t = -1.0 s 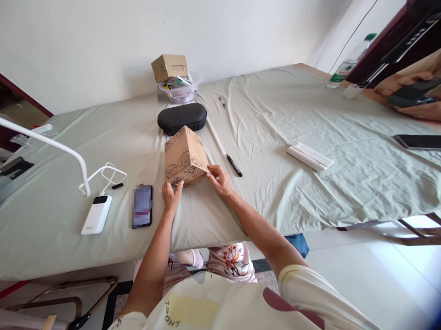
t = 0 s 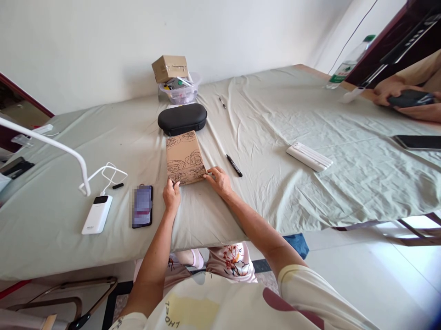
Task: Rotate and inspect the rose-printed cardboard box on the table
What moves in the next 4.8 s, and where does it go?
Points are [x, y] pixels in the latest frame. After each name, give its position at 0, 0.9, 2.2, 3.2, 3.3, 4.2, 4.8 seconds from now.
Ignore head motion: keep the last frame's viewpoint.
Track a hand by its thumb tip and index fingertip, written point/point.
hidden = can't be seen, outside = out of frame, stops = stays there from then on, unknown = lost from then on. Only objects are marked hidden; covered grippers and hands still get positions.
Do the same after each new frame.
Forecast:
left hand: [177, 182]/[175, 183] [176, 182]/[176, 179] [180, 183]/[179, 185] [178, 181]/[171, 173] [178, 181]/[172, 174] [186, 182]/[177, 178] [186, 184]/[178, 175]
right hand: [202, 174]/[205, 174] [205, 172]/[206, 175] [210, 172]/[205, 164] [211, 169]/[210, 162] [210, 169]/[210, 162] [200, 178]/[204, 175] [196, 181]/[206, 175]

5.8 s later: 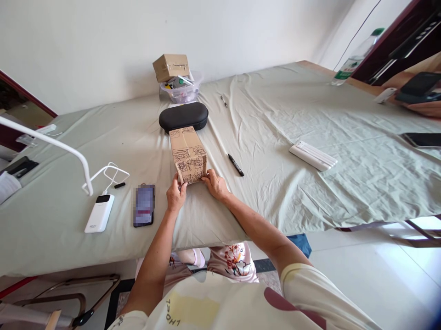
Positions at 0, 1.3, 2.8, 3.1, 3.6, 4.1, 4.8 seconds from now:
left hand: [185, 182]/[178, 173] [181, 183]/[178, 172] [184, 185]/[184, 178] [184, 185]/[183, 177] [180, 181]/[176, 175] [177, 179]/[175, 173] [176, 180]/[175, 182]
right hand: [202, 178]/[203, 176] [215, 167]/[212, 160] [215, 168]/[208, 159] [213, 169]/[208, 159] [208, 171]/[207, 158] [208, 176]/[205, 162] [231, 165]/[227, 157]

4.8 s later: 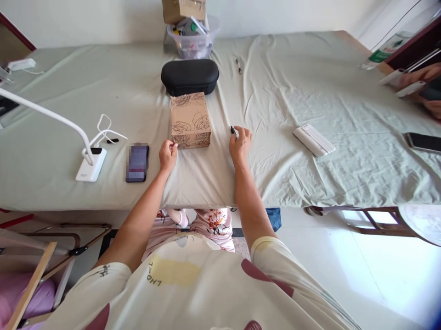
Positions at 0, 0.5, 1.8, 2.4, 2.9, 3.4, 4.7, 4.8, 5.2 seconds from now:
black marker pen: [234, 134] [231, 133] [228, 130] [217, 134] [216, 139] [216, 137] [215, 140] [215, 138] [216, 135]
left hand: [175, 144]/[174, 146] [174, 144]/[173, 148] [190, 136]/[176, 121] [189, 137]/[176, 122] [189, 140]/[175, 123] [191, 144]/[177, 129] [187, 144]/[179, 138] stops
right hand: [233, 136]/[231, 128] [232, 138]/[227, 137] [227, 137]/[224, 133] [208, 143]/[212, 134] [208, 143]/[211, 140] [208, 143]/[211, 137] [210, 142]/[210, 140] [211, 141]/[210, 138] [208, 140]/[211, 135]

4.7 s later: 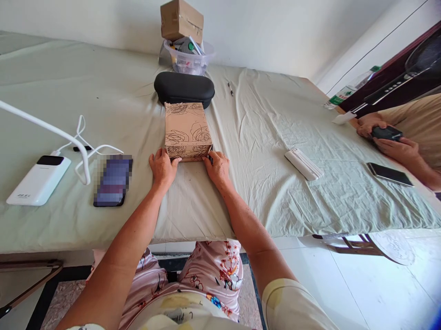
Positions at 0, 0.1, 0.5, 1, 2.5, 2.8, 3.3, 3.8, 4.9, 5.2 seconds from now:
black marker pen: [210, 156] [211, 154] [212, 151] [222, 148] [230, 149] [226, 147] [226, 150] [229, 154] stops
smartphone with lit screen: [113, 182] [113, 182] [113, 182] [113, 182] [113, 182] [113, 182] [113, 182] [119, 179] [180, 167] [160, 169]
left hand: [178, 158]/[169, 150] [178, 158]/[169, 149] [177, 158]/[169, 150] [175, 159]/[168, 151] [177, 160]/[165, 147] [178, 161]/[158, 146] [119, 193]/[92, 189] [131, 193]/[105, 185] [188, 185]/[163, 174] [171, 187]/[144, 177]
right hand: [205, 157]/[204, 155] [205, 157]/[204, 154] [203, 156]/[205, 151] [217, 154]/[213, 143] [218, 154]/[225, 145] [217, 157]/[222, 150] [223, 152]/[223, 143] [206, 161]/[206, 148] [186, 206]/[191, 201] [187, 201]/[179, 193]

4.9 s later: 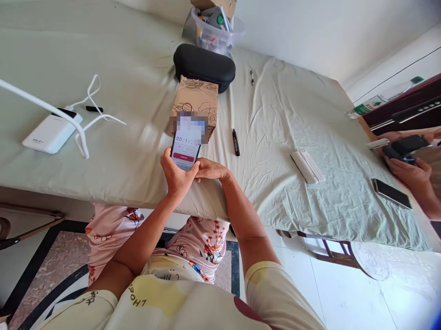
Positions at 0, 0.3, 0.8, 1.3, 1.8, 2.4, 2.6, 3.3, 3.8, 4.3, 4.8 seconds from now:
rose-printed cardboard box: [196, 107] [196, 107] [196, 107] [196, 107] [201, 102] [204, 100] [201, 97] [199, 98] [198, 103] [207, 108] [212, 105]
smartphone with lit screen: [187, 144] [168, 141] [121, 141] stops
left hand: [192, 163]/[170, 146] [175, 162]/[151, 146] [132, 157]/[110, 145] [168, 138]/[169, 130] [172, 142]/[178, 133] [173, 129]/[177, 122] [171, 124]/[170, 115] [187, 133]/[179, 127] [183, 137]/[180, 134] [182, 136]/[180, 137] [187, 133]/[178, 124]
right hand: [186, 180]/[192, 178] [188, 175]/[181, 168] [194, 164]/[189, 160] [208, 142]/[220, 119] [205, 143]/[215, 119] [212, 140]/[222, 120] [212, 139]/[219, 122] [207, 140]/[210, 133] [206, 140]/[211, 140] [208, 138]/[212, 148] [211, 136]/[208, 146]

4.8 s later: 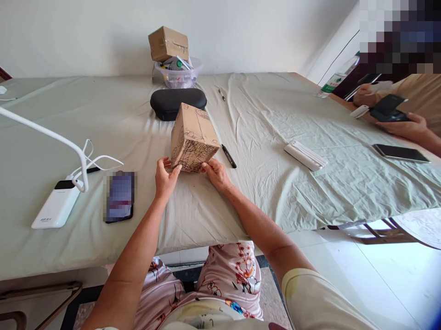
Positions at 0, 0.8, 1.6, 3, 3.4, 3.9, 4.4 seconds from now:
rose-printed cardboard box: [193, 138] [185, 141] [184, 145] [183, 146] [184, 146] [190, 148] [192, 149]
left hand: [180, 165]/[170, 159] [186, 167]/[178, 159] [188, 168]/[166, 154] [185, 167]/[171, 155] [185, 168]/[172, 154] [188, 170]/[178, 156] [188, 171]/[177, 155]
right hand: [202, 162]/[203, 170] [197, 164]/[198, 171] [195, 168]/[203, 157] [196, 165]/[203, 159] [197, 165]/[204, 155] [198, 165]/[211, 143] [198, 167]/[210, 144]

